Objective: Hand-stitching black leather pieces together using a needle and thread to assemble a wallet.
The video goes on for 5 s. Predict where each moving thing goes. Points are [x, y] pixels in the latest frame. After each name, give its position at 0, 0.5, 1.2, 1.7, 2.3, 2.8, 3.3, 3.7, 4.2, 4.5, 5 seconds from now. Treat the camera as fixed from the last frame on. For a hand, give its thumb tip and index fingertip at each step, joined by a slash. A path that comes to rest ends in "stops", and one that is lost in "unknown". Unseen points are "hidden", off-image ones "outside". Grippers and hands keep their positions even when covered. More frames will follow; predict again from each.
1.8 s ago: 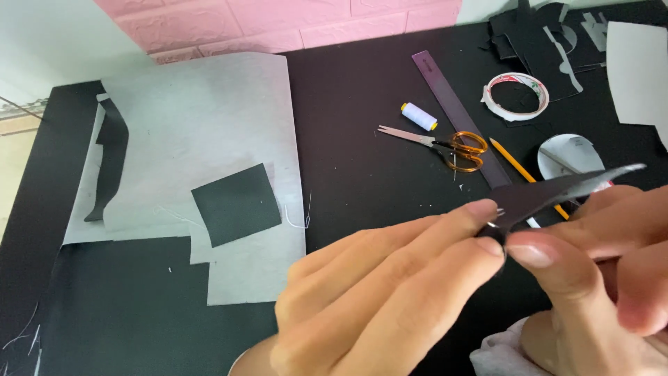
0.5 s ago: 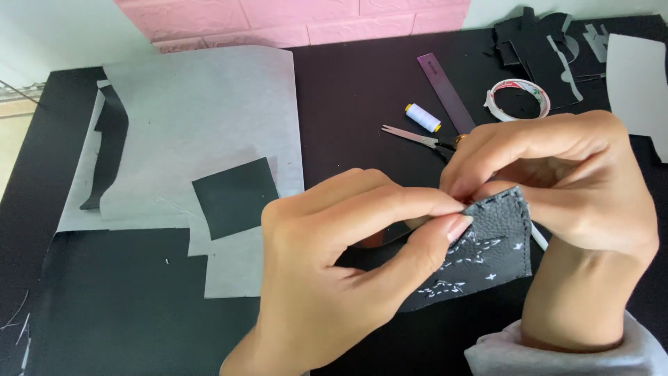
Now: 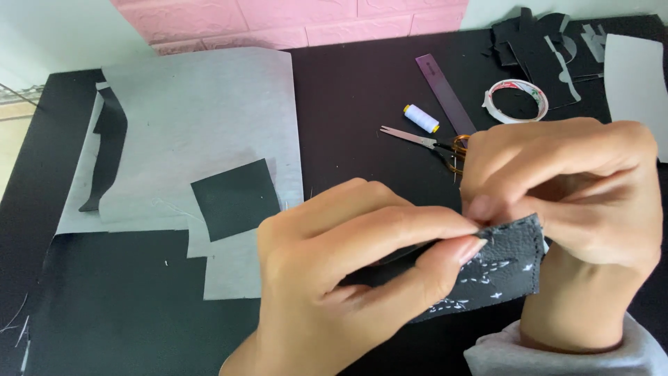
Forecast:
black leather wallet with stitched stars: [480, 269] [487, 270] [491, 287] [495, 319] [499, 331] [417, 307] [402, 308] [404, 311] [416, 306] [464, 313] [477, 326]
sewing needle with black thread: hidden hidden hidden hidden hidden [495, 240] [479, 248] [480, 247] [488, 242] [495, 230] [505, 240]
left hand: [469, 223]/[465, 232] [463, 232]/[460, 243] [468, 240]/[469, 244] [476, 268]/[476, 263] [483, 277]/[478, 277] [465, 220]/[478, 251] [469, 230]/[477, 262] [467, 231]/[476, 258] [468, 228]/[482, 254] [478, 231]/[478, 237] [471, 252]/[457, 252]
right hand: [493, 205]/[485, 216] [515, 216]/[487, 222] [530, 222]/[484, 225] [527, 227]/[487, 244] [536, 242]/[501, 255] [514, 261]/[511, 255] [493, 254]/[496, 256] [493, 247]/[490, 257] [506, 222]/[505, 243] [524, 219]/[519, 197] [500, 221]/[494, 230]

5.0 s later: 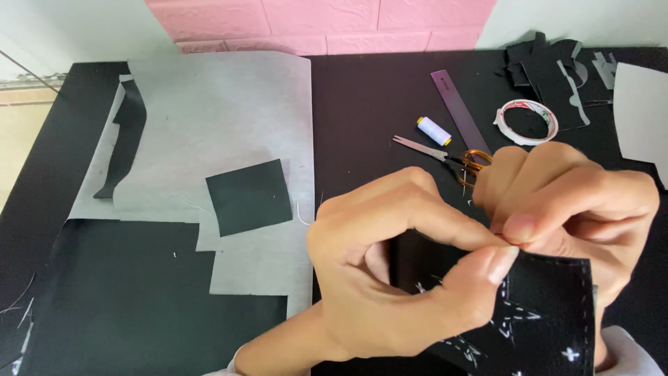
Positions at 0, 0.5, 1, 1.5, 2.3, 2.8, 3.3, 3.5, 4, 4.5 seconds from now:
black leather wallet with stitched stars: [506, 319] [510, 326] [520, 333] [514, 318] [471, 244] [459, 220] [432, 192] [440, 201] [466, 264] [463, 254]
sewing needle with black thread: [524, 247] [531, 256] [538, 265] [533, 236] hidden hidden hidden hidden [500, 205] [498, 199]
left hand: [501, 251]/[490, 250] [507, 254]/[493, 263] [519, 263]/[507, 269] [522, 247]/[520, 246] [478, 171]/[478, 192] [459, 148]/[461, 161] [433, 129]/[431, 146] [442, 138]/[444, 150] [494, 216]/[491, 195] [478, 211]/[471, 201]
right hand: [526, 226]/[518, 236] [523, 245]/[526, 242] [559, 250]/[546, 249] [550, 219]/[533, 215] [512, 156]/[496, 167] [486, 136]/[477, 150] [654, 144]/[642, 143] [609, 147]/[591, 170] [521, 213]/[527, 213] [517, 202]/[521, 202]

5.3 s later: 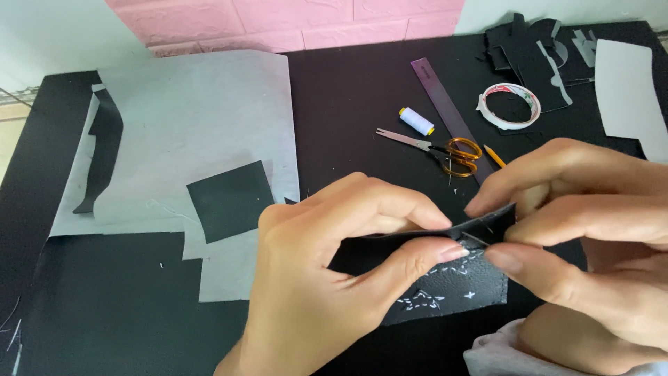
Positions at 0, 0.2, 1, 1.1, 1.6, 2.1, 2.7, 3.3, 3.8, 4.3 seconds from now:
black leather wallet with stitched stars: [433, 277] [433, 282] [440, 283] [441, 283] [442, 282] [443, 281] [456, 245] [456, 191] [452, 180] [445, 229]
sewing needle with black thread: [475, 239] [483, 231] [483, 233] [485, 233] [487, 236] [486, 232] [489, 219] [461, 185] [455, 158] [467, 176]
left hand: [459, 240]/[442, 229] [458, 244]/[442, 227] [461, 245]/[448, 226] [460, 244]/[449, 226] [465, 246]/[451, 229] [461, 235]/[456, 230] [441, 203]/[464, 222] [446, 196]/[455, 204] [434, 174]/[448, 187] [439, 189]/[453, 211]
right hand: [497, 254]/[499, 256] [500, 247]/[504, 261] [503, 248]/[516, 264] [503, 247]/[513, 266] [506, 251]/[516, 270] [502, 249]/[514, 271] [508, 232]/[525, 269] [480, 194]/[482, 233] [468, 198]/[468, 208] [477, 183]/[464, 193]

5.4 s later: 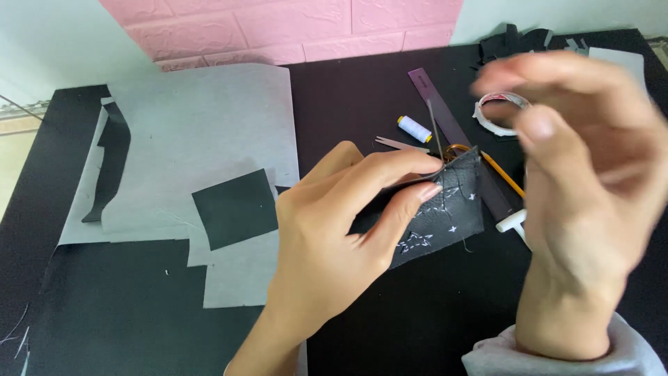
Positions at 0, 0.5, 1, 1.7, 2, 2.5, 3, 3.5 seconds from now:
black leather wallet with stitched stars: [428, 217] [426, 224] [432, 232] [430, 233] [433, 249] [443, 250] [446, 254] [435, 241]
sewing needle with black thread: [435, 131] [430, 138] [444, 152] [449, 175] [505, 128] [624, 28] [621, 53] hidden
left hand: [425, 177]/[431, 169] [427, 174]/[429, 176] [435, 184]/[443, 186] [432, 187]/[439, 189] [440, 200]/[449, 205] [438, 201]/[440, 204] [439, 211]/[442, 205] [438, 207]/[433, 194]
right hand: [520, 121]/[500, 94] [477, 165]/[481, 146] [524, 149]/[496, 149] [460, 146]/[457, 170] [511, 99]/[507, 118] [618, 59]/[605, 54] [607, 82]/[577, 77] [563, 125]/[561, 115]

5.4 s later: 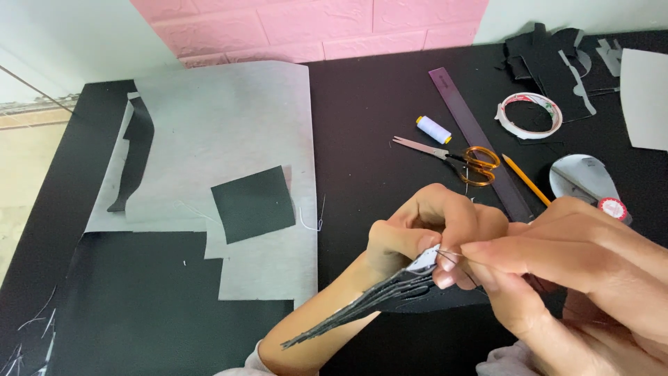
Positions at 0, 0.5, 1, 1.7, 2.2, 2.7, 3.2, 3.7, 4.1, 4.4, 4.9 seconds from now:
black leather wallet with stitched stars: [386, 295] [383, 297] [444, 310] [466, 332] [467, 329] [466, 333] [465, 330] [469, 335] [482, 319] [481, 298] [463, 296]
left hand: [437, 246]/[442, 263] [438, 248]/[445, 267] [465, 242]/[472, 237] [466, 264]/[465, 273] [460, 264]/[462, 277] [461, 266]/[463, 283] [459, 261]/[459, 277] [463, 265]/[467, 279] [472, 255]/[473, 254] [468, 239]/[465, 242] [444, 232]/[448, 240]

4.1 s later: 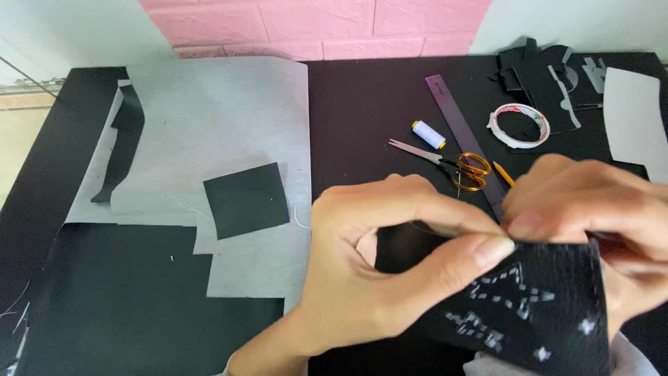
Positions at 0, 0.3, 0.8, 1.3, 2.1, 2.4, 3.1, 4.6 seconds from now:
black leather wallet with stitched stars: [506, 303] [505, 283] [488, 281] [467, 251] [451, 228] [433, 227] [436, 229] [459, 257]
sewing needle with black thread: hidden hidden hidden [471, 181] hidden hidden hidden [498, 214]
left hand: [497, 241]/[497, 241] [492, 226]/[488, 230] [470, 219]/[473, 226] [451, 190]/[453, 210] [446, 160]/[450, 172] [438, 160]/[442, 171] [438, 172]/[443, 189] [479, 224]/[460, 216]
right hand: [532, 237]/[525, 228] [521, 197]/[515, 212] [488, 192]/[491, 215] [546, 177]/[527, 143] [473, 149]/[462, 156] [534, 155]/[528, 167] unknown

